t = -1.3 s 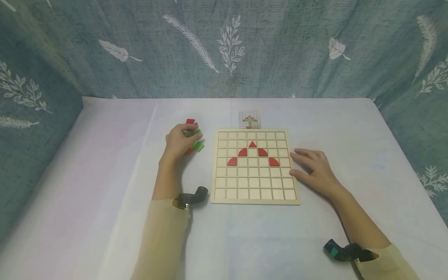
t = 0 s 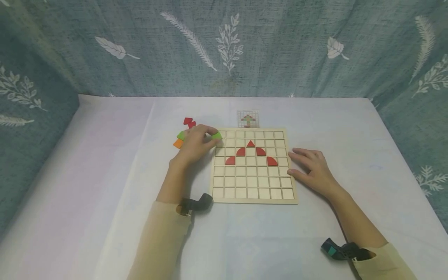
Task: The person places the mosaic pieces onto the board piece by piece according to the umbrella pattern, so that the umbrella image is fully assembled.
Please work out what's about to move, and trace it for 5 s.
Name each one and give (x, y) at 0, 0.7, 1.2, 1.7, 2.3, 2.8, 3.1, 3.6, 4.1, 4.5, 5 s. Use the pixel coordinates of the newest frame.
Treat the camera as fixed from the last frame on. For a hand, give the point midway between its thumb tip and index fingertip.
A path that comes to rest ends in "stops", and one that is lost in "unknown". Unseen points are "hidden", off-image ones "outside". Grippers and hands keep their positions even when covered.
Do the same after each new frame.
green square tile: (217, 136) (246, 145) (251, 151) stops
green square tile: (197, 146) (197, 146) (197, 146) (197, 146) (197, 146) (197, 146) (197, 146) (197, 146) (202, 150) (206, 148) (222, 155)
left hand: (213, 137) (243, 146) (247, 151) (248, 151) (238, 148) (216, 143) (205, 146) (194, 146) (196, 150) (199, 151) (214, 157)

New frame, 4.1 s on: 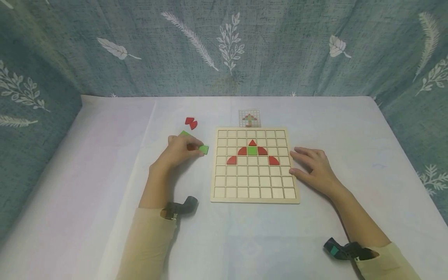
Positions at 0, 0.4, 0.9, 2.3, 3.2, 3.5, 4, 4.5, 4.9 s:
green square tile: (204, 149) (207, 148) (223, 155) (259, 160) (264, 160) stops
left hand: (197, 150) (201, 150) (216, 156) (252, 161) (256, 161) (254, 157) (236, 141) (208, 125) (194, 118)

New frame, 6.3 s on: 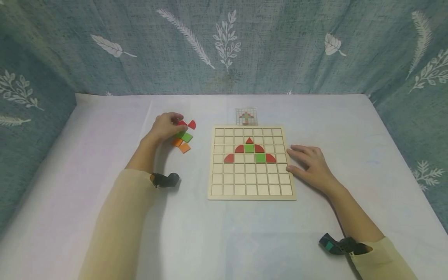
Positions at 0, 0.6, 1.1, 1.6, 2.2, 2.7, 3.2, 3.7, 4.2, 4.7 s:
red quarter-circle tile: (182, 123) (182, 122) (190, 123) (197, 135) (204, 147) (219, 160) (238, 178) (249, 189) stops
left hand: (179, 123) (179, 124) (187, 126) (192, 137) (199, 151) (215, 164) (234, 180) (245, 192) stops

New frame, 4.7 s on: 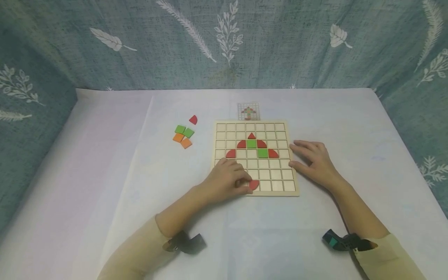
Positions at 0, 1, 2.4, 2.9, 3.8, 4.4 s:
orange square tile: (186, 143) (186, 143) (187, 144) (204, 145) (242, 150) (251, 153)
left hand: (246, 185) (228, 166) (180, 145) (197, 146) (236, 152) (245, 154)

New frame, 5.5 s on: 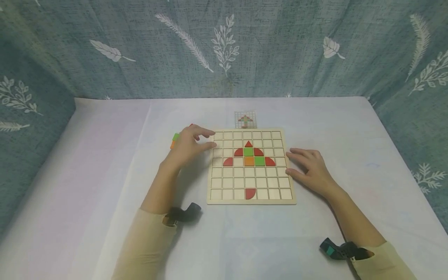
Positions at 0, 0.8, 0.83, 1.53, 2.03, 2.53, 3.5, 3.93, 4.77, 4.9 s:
green square tile: hidden (187, 142) (187, 141) (209, 146) (229, 157) (238, 161) stops
left hand: (209, 139) (183, 142) (184, 142) (206, 147) (226, 158) (234, 163) (205, 140) (186, 139) (173, 146) (173, 147)

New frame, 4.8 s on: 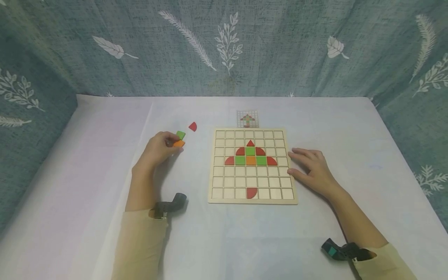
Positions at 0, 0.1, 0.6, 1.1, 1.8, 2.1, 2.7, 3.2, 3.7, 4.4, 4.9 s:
orange square tile: (178, 144) (179, 144) (187, 145) (197, 150) (218, 158) (228, 164) (244, 175) (251, 181) stops
left hand: (174, 144) (175, 146) (179, 147) (189, 151) (210, 159) (220, 165) (236, 176) (243, 181) (243, 182) (226, 161) (197, 139)

